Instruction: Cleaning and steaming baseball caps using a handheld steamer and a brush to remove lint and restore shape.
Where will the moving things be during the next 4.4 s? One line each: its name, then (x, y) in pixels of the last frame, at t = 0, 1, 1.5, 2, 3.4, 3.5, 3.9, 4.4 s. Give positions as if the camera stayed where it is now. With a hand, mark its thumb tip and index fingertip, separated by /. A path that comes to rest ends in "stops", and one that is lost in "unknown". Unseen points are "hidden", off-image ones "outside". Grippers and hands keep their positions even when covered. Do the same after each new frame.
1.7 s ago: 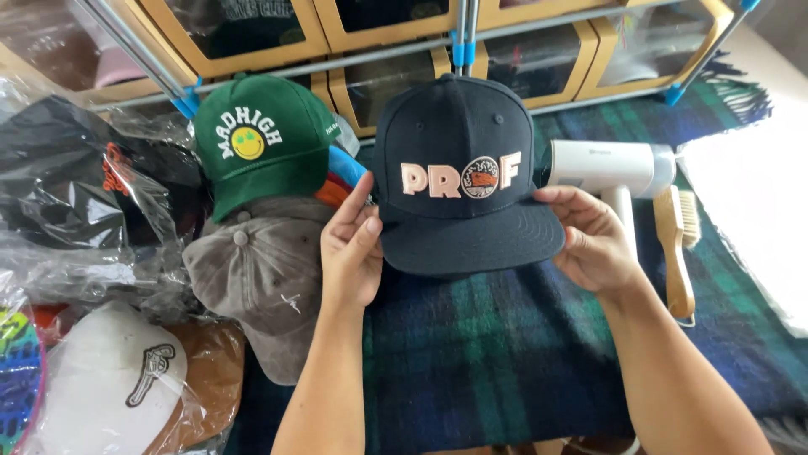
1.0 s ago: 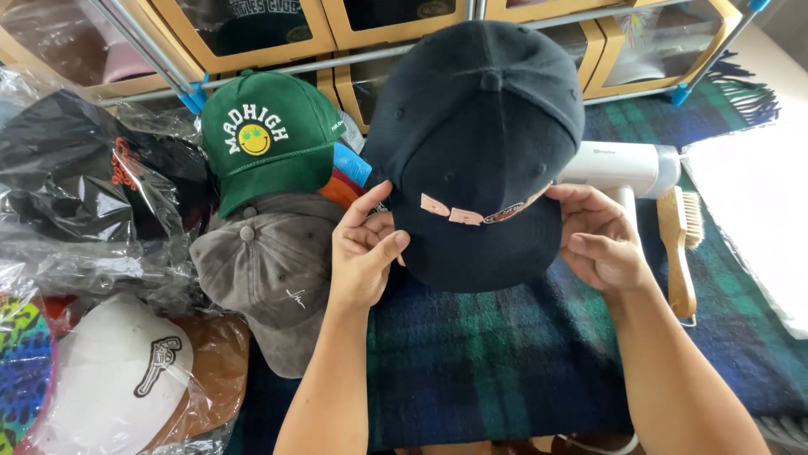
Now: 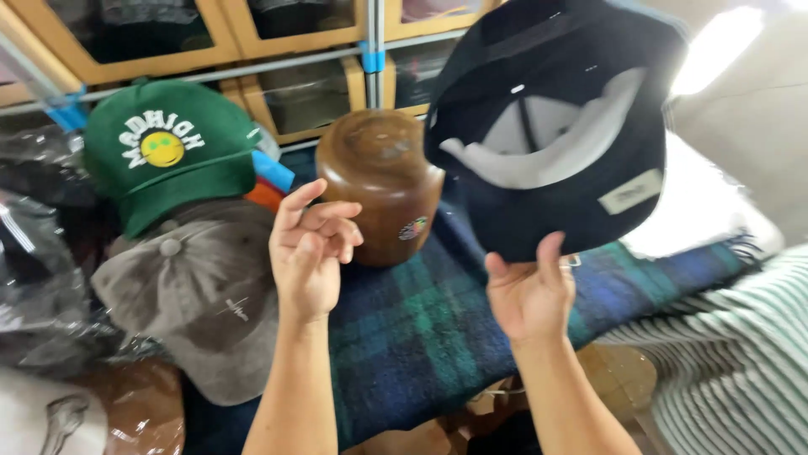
black PROF cap: (550, 126) (464, 266) (466, 279) (475, 292) (432, 292) (430, 301) (426, 303) (186, 164)
left hand: (314, 237)/(321, 184) (354, 239)/(345, 224) (353, 278)/(351, 235) (477, 394)/(473, 299) (371, 333)/(358, 293) (352, 348)/(316, 300) (435, 400)/(439, 403) (167, 264)/(186, 265)
right hand: (558, 239)/(540, 217) (521, 353)/(504, 326) (519, 370)/(527, 317) (491, 379)/(483, 351) (518, 261)/(486, 261) (509, 269)/(484, 265) (491, 280)/(463, 273) (443, 306)/(422, 304)

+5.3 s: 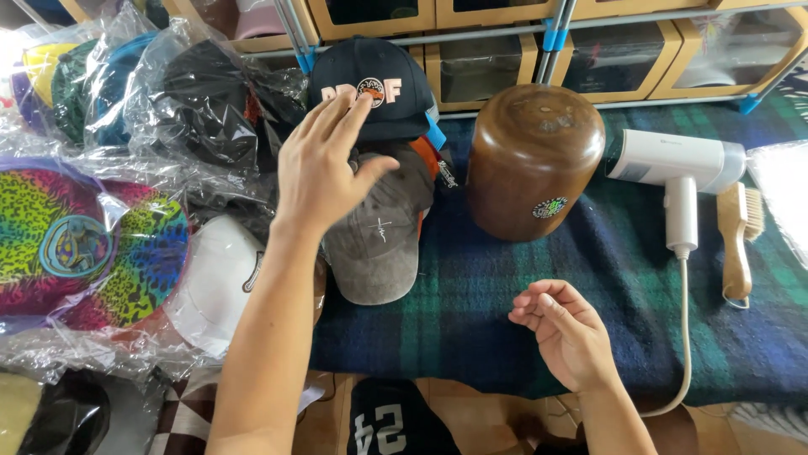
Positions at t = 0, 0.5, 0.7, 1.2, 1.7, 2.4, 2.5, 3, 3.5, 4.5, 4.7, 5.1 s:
blue patterned LA cap: hidden hidden hidden outside outside outside outside outside outside outside outside (770, 207)
left hand: (397, 156)/(365, 94) (537, 200)/(490, 128) (528, 219)/(471, 151) (505, 241)/(465, 174) unknown
right hand: (546, 296)/(532, 290) (547, 302)/(535, 296) (544, 301)/(533, 297) (540, 386)/(537, 383) outside outside unknown

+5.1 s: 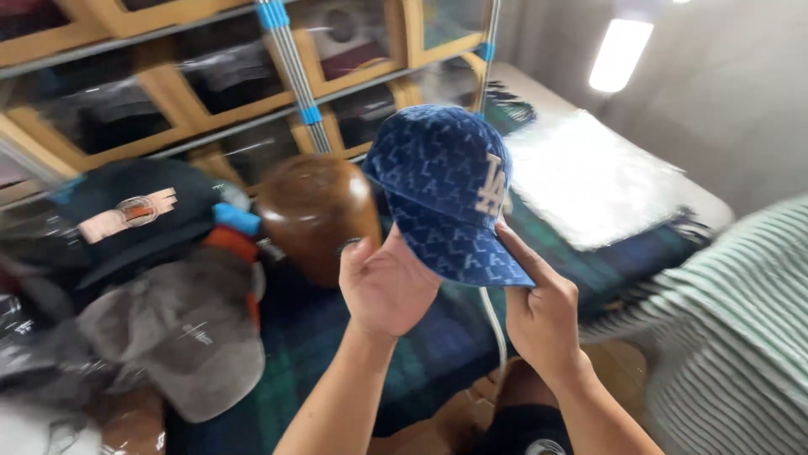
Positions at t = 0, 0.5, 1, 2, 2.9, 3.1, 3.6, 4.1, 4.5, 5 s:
blue patterned LA cap: (448, 192) (391, 207) (332, 81) (298, 207) (310, 220) (307, 218) (308, 223) (307, 222) stops
wooden brush: (449, 194) (449, 194) (449, 194) (449, 194) (449, 194) (449, 194) (449, 194) (449, 194) (451, 190) (434, 157)
left hand: (377, 239)/(423, 197) (283, 236)/(268, 208) (178, 176)/(153, 156) (272, 239)/(185, 197) (286, 257)/(201, 199) (263, 240)/(207, 198) (271, 246)/(213, 204) (266, 245)/(213, 204) (221, 234)/(210, 198) (233, 234)/(209, 202)
right hand: (513, 262)/(499, 230) (422, 218)/(410, 231) (342, 126)/(345, 142) (330, 271)/(320, 240) (314, 196)/(286, 138) (295, 182)/(279, 143) (297, 190)/(294, 153) (293, 174)/(300, 157) (441, 179)/(451, 171) (456, 177)/(450, 156)

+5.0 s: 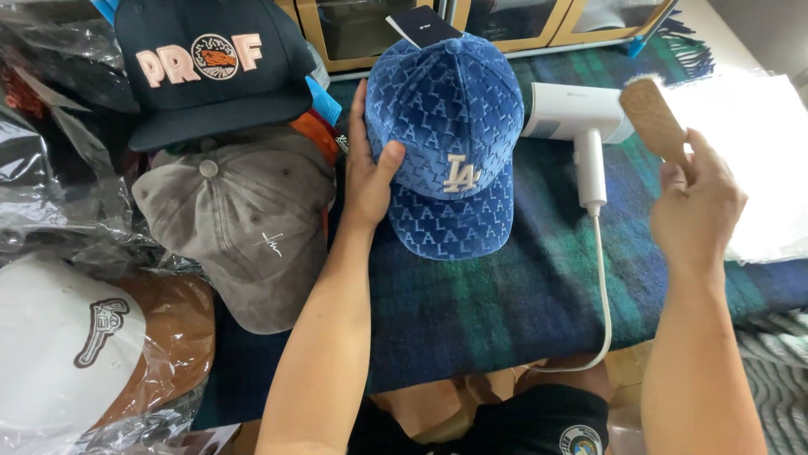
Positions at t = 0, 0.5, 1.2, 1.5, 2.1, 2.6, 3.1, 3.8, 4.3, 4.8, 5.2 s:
wooden brush: (663, 130) (508, 262) (431, 258) (415, 238) (431, 201) (507, 55) (556, 134) (573, 108) (538, 79) (544, 142) (546, 193)
left hand: (396, 146)/(362, 85) (393, 145)/(361, 86) (307, 128)/(368, 83) (304, 131)/(370, 84) (333, 127)/(368, 87) (406, 155)/(365, 81) (412, 147)/(367, 83) (398, 137)/(368, 82) (417, 151)/(369, 82) (413, 143)/(370, 83) (408, 139)/(370, 82)
right hand: (671, 167)/(678, 136) (517, 257)/(527, 242) (424, 258)/(474, 248) (406, 248)/(452, 239) (424, 219)/(472, 192) (528, 42)/(543, 79) (588, 132)/(568, 172) (598, 108)/(577, 156) (558, 55)/(552, 118) (572, 134)/(544, 177) (567, 185)/(563, 214)

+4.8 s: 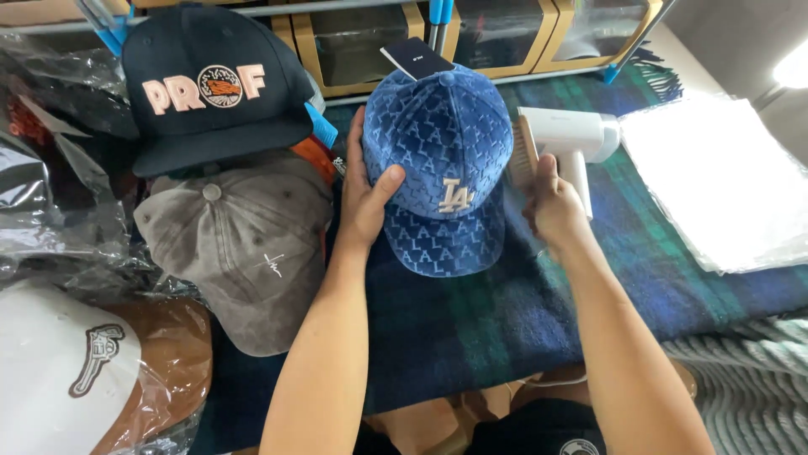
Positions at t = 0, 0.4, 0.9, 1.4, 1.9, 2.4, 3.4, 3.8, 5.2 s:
wooden brush: (526, 162) (531, 210) (517, 243) (469, 283) (423, 219) (422, 152) (454, 230) (504, 204) (514, 233)
left hand: (403, 165)/(360, 107) (398, 160)/(359, 106) (389, 163)/(359, 110) (377, 162)/(358, 108) (302, 151)/(360, 105) (300, 150)/(358, 106) (357, 161)/(356, 110) (424, 190)/(359, 107) (426, 185)/(366, 107)
right hand: (552, 154)/(528, 194) (550, 202)/(547, 229) (524, 252)/(534, 255) (471, 276)/(514, 275) (408, 247)/(471, 244) (418, 146)/(487, 155) (448, 237)/(499, 229) (514, 199)/(535, 193) (530, 222)/(540, 224)

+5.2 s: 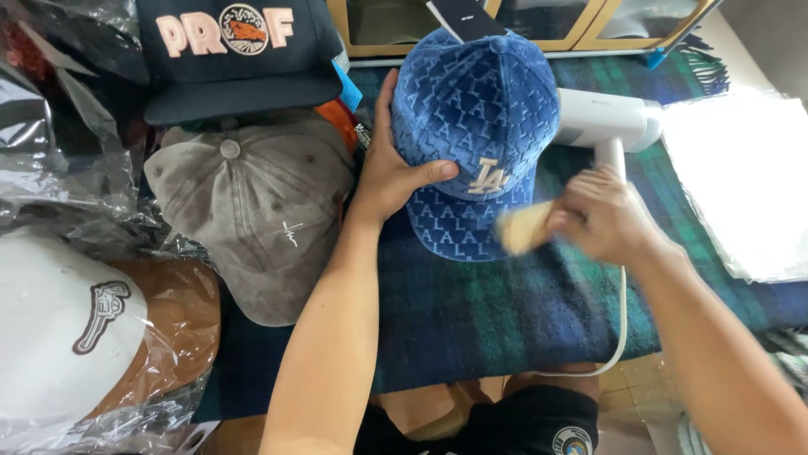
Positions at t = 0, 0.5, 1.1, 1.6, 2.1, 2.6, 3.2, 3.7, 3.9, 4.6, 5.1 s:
wooden brush: (535, 224) (465, 286) (432, 198) (428, 206) (518, 40) (545, 151) (581, 75) (562, 53) (564, 75) (563, 155) (675, 160)
left hand: (452, 165)/(393, 71) (422, 147)/(389, 71) (325, 114)/(393, 69) (309, 117)/(393, 71) (313, 119)/(391, 73) (317, 116)/(390, 73) (332, 116)/(394, 75) (336, 116)/(395, 77) (337, 114)/(396, 75) (337, 114)/(397, 75) (427, 136)/(388, 62)
right hand: (555, 214)/(564, 217) (474, 279)/(528, 275) (418, 209)/(481, 212) (416, 209)/(474, 205) (536, 21)/(565, 88) (567, 160)/(564, 186) (631, 73)/(564, 95) (609, 28)/(580, 100) (588, 58)/(567, 122) (600, 142)/(562, 185) (673, 204)/(687, 181)

